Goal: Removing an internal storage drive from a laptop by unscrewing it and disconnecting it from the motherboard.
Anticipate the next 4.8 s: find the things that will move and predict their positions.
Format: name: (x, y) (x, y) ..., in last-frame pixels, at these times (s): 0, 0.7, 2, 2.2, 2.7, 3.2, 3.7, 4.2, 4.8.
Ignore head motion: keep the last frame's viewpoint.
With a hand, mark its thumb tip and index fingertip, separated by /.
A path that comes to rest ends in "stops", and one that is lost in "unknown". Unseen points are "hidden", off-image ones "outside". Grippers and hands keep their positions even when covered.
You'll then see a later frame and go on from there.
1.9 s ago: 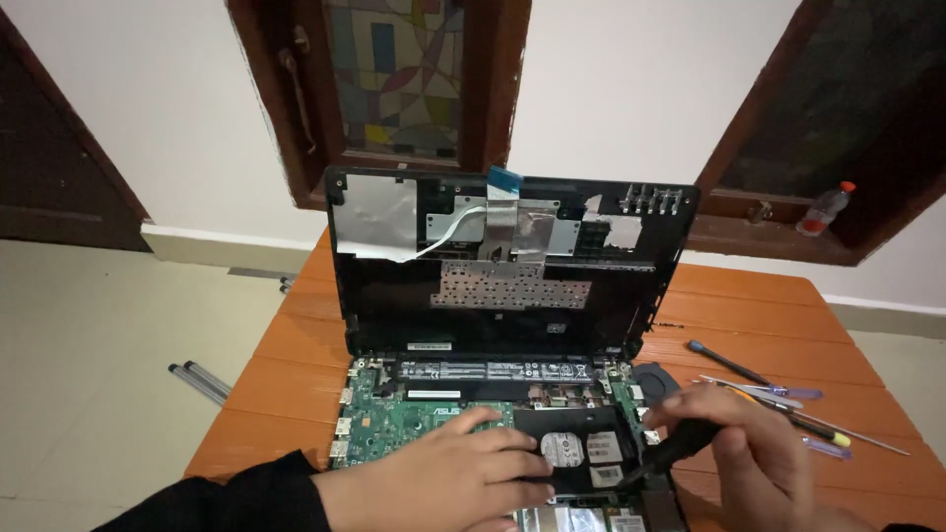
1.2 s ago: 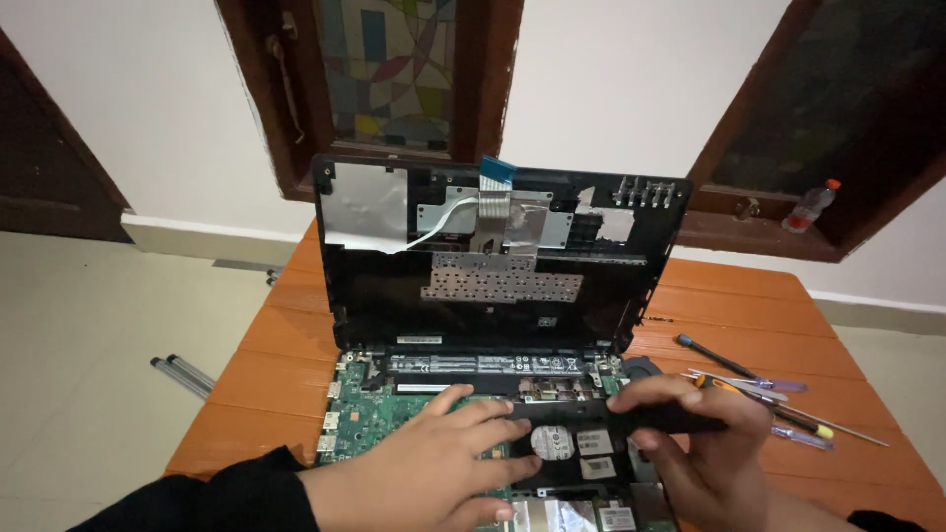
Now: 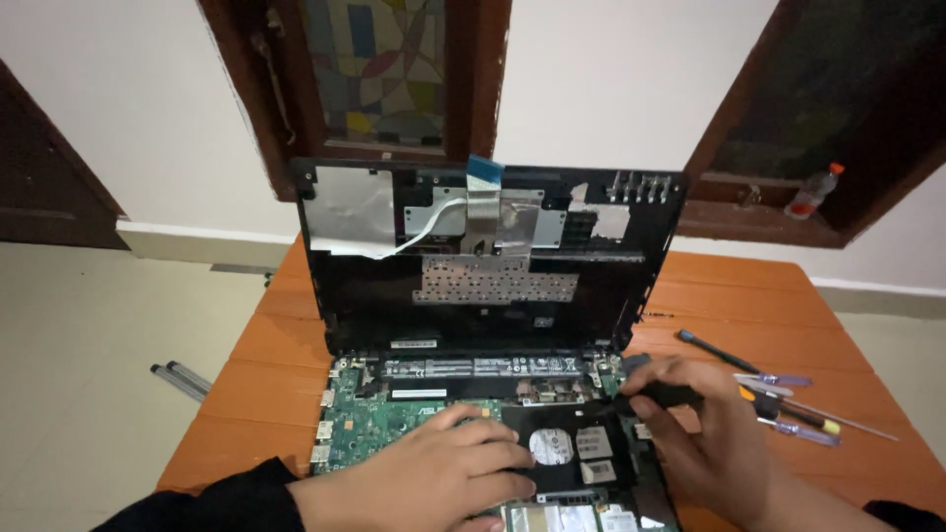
black-handled screwdriver: (650, 399) (651, 409) (636, 409) (654, 412) (666, 405) (690, 422) (710, 434) (706, 440) (700, 448)
left hand: (511, 522)/(533, 492) (558, 490)/(570, 449) (552, 484)/(581, 449) (549, 486)/(580, 447) (556, 480)/(581, 464) (556, 477)/(553, 463) (551, 471)/(552, 466) (556, 477)/(550, 467) (558, 479)/(553, 464)
right hand: (647, 401)/(660, 375) (632, 414)/(647, 420) (633, 421)/(653, 402) (644, 423)/(667, 406) (649, 411)/(667, 365) (644, 419)/(626, 406) (661, 427)/(638, 417) (654, 430)/(637, 422) (653, 438)/(632, 430)

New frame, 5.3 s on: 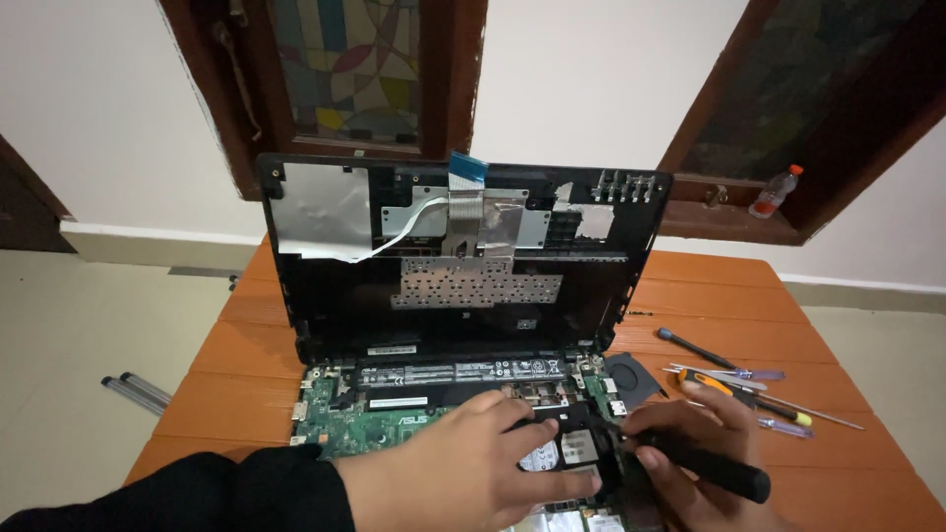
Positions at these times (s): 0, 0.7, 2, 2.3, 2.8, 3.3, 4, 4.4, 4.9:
black-handled screwdriver: (699, 463) (700, 465) (637, 389) (636, 374) (638, 388) (661, 399) (636, 414) (661, 394) (642, 395)
left hand: (550, 498)/(594, 484) (541, 498)/(561, 482) (545, 504)/(580, 485) (549, 498)/(583, 484) (536, 483)/(543, 476) (542, 507)/(557, 478) (542, 513)/(554, 479) (537, 512)/(555, 476) (537, 518)/(543, 484)
right hand: (649, 457)/(681, 389) (649, 468)/(689, 396) (600, 399)/(596, 405) (599, 384)/(597, 395) (598, 397)/(597, 404) (611, 404)/(600, 398) (589, 412)/(578, 410) (616, 403)/(645, 365) (603, 402)/(615, 377)

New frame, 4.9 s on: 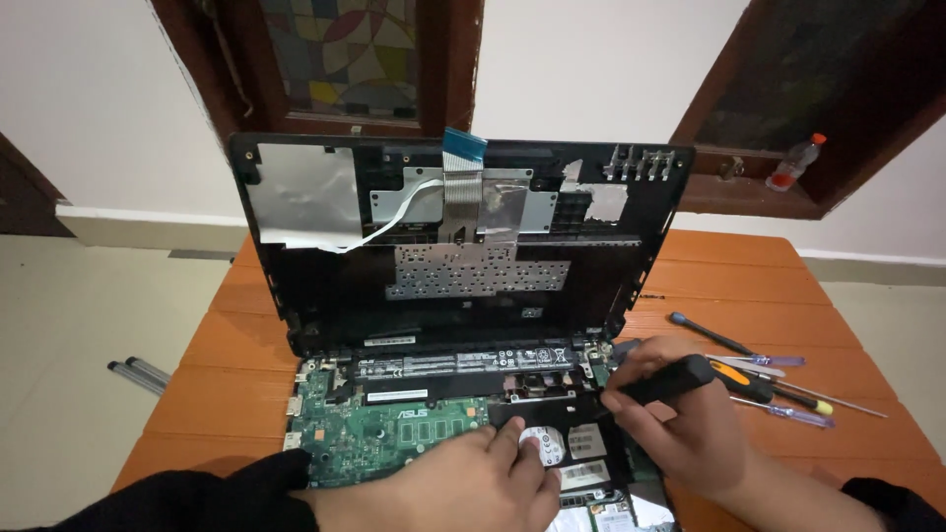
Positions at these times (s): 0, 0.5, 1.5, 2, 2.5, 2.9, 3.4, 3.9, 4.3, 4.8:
black-handled screwdriver: (655, 387) (658, 390) (652, 403) (657, 401) (650, 404) (679, 405) (670, 402) (666, 399) (660, 407) (677, 416)
right hand: (613, 394)/(626, 369) (613, 395)/(616, 394) (604, 408)/(608, 389) (606, 403)/(605, 391) (603, 411)/(604, 391) (631, 406)/(632, 394) (628, 408)/(633, 392) (625, 406)/(628, 390) (621, 412)/(623, 395) (627, 420)/(636, 401)

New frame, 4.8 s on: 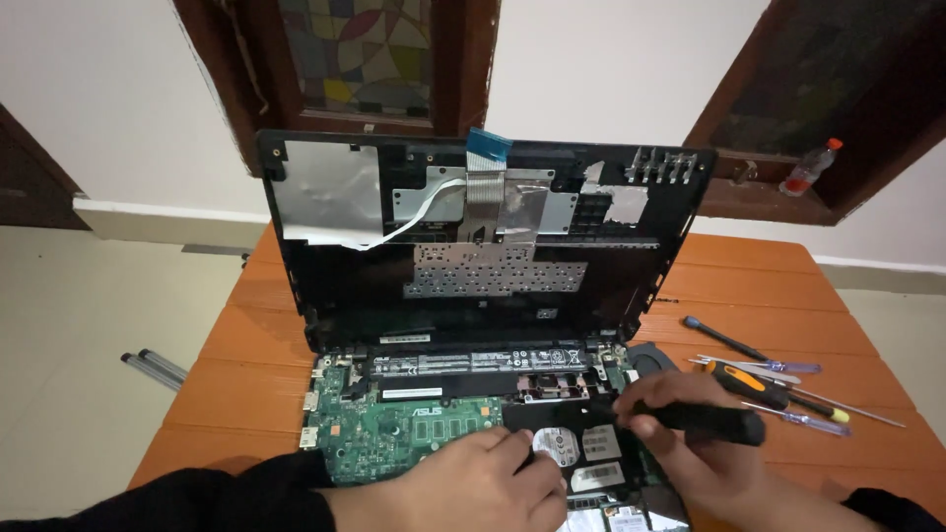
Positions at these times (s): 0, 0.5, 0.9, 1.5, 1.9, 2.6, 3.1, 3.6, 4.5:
black-handled screwdriver: (695, 420) (679, 408) (673, 415) (676, 423) (675, 434) (669, 440) (670, 440) (774, 414) (755, 425)
left hand: (560, 511)/(546, 499) (563, 513)/(547, 502) (565, 498)/(544, 497) (564, 500)/(547, 496) (566, 494)/(546, 490) (542, 470)/(520, 462) (545, 472)/(524, 462) (548, 464)/(528, 457) (544, 462)/(523, 458)
right hand: (644, 422)/(653, 404) (631, 411)/(638, 398) (628, 415)/(632, 402) (627, 421)/(636, 417) (628, 428)/(630, 414) (619, 435)/(627, 419) (620, 435)/(626, 420) (733, 409)/(712, 404) (715, 422)/(712, 438)

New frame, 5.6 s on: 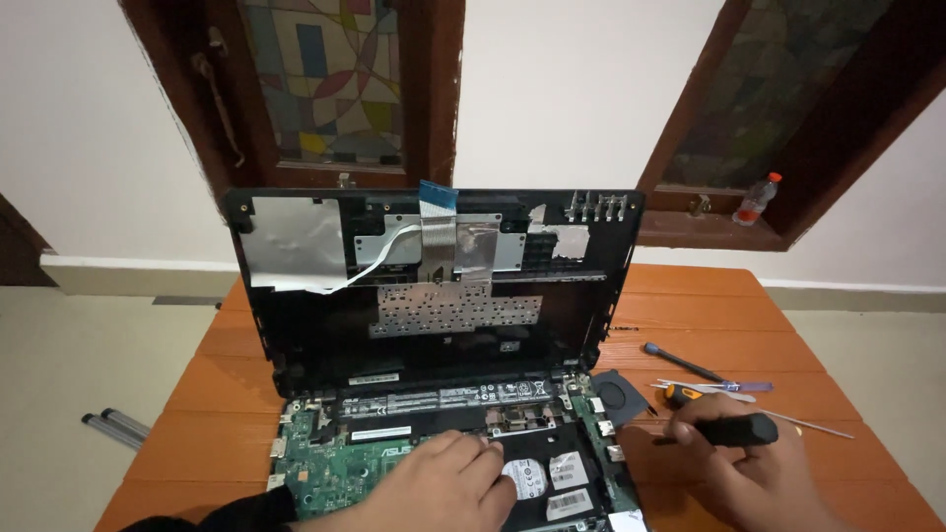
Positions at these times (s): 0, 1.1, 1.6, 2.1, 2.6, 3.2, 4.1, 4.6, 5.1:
black-handled screwdriver: (724, 432) (730, 428) (718, 420) (749, 407) (728, 400) (628, 403) (751, 418) (741, 422) (673, 439)
left hand: (509, 486)/(491, 491) (511, 487)/(490, 494) (508, 484)/(489, 491) (512, 488)/(491, 492) (512, 486)/(493, 490) (508, 495)/(493, 490) outside/(542, 498) outside/(538, 495) outside/(535, 492)
right hand: (685, 424)/(673, 437) (688, 417)/(687, 423) (681, 419)/(682, 416) (715, 403)/(719, 400) (697, 399)/(700, 407) (590, 403)/(595, 386) (718, 407)/(724, 391) (707, 413)/(719, 387) (636, 449)/(638, 415)

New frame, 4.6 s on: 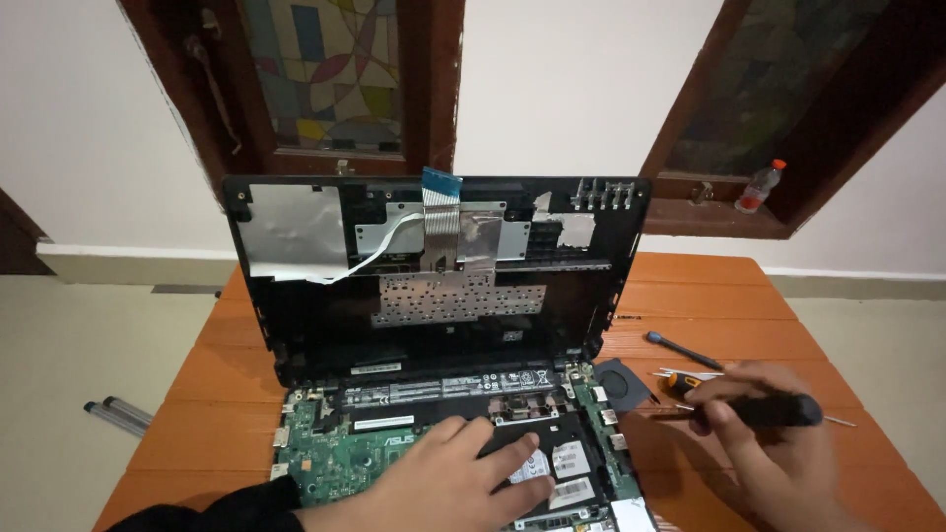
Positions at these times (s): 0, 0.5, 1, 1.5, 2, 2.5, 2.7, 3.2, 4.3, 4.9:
black-handled screwdriver: (751, 412) (684, 430) (638, 394) (670, 392) (737, 372) (744, 381) (735, 385) (730, 399) (727, 403) (740, 408)
right hand: (716, 403)/(728, 377) (646, 440)/(648, 406) (607, 392)/(605, 383) (634, 396)/(634, 375) (702, 373)/(708, 370) (709, 383)/(714, 383) (701, 383)/(708, 388) (690, 398)/(694, 403) (691, 401)/(694, 409) (700, 402)/(701, 409)

